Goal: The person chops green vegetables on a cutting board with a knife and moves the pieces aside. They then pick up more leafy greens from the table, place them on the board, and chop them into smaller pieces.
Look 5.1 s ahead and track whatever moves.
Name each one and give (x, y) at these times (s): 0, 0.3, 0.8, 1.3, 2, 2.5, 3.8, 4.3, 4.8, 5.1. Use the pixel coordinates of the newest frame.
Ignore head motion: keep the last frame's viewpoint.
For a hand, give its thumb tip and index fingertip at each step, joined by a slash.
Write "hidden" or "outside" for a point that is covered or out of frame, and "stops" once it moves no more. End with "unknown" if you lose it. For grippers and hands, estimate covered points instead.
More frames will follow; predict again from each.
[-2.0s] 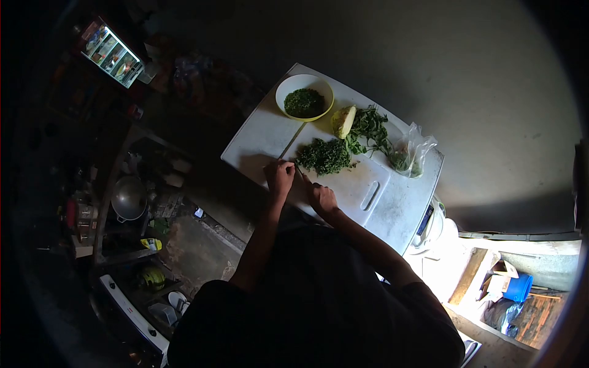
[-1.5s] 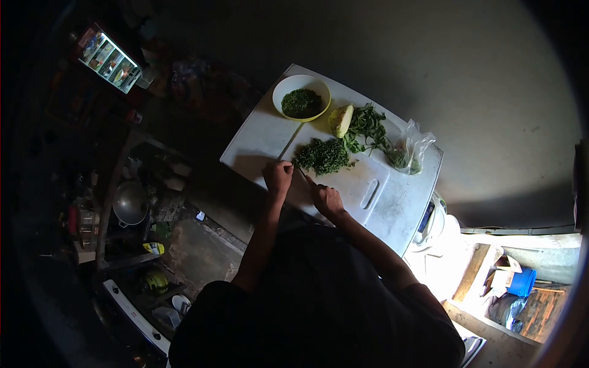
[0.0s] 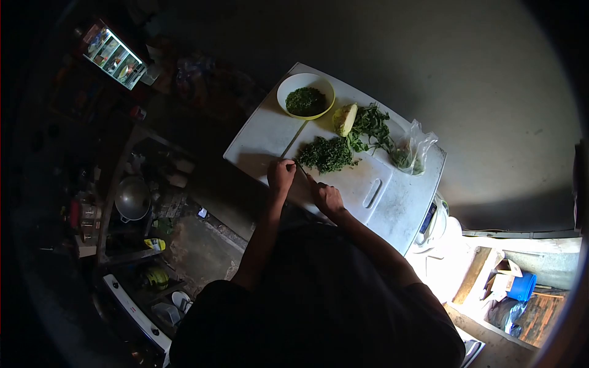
right hand: (318, 188)/(312, 171) (316, 185)/(312, 168) (314, 190)/(310, 174) (315, 183)/(315, 186) (316, 187)/(311, 170) stops

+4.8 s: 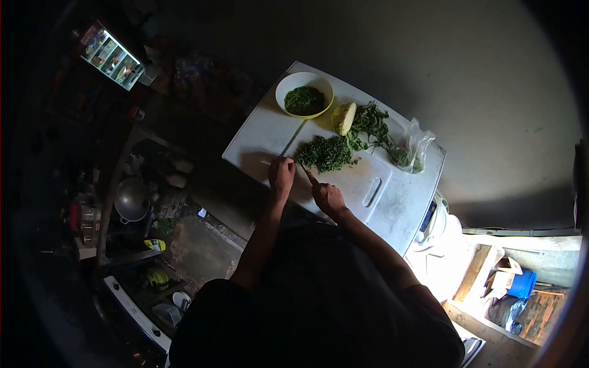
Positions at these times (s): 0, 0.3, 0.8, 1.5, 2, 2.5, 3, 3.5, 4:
right hand: (316, 188)/(311, 168) (314, 190)/(308, 170) (310, 186)/(307, 178) (316, 189)/(309, 171) (311, 185)/(311, 181) (316, 189)/(310, 171) (315, 192)/(307, 174) (315, 191)/(307, 173) (316, 187)/(311, 169)

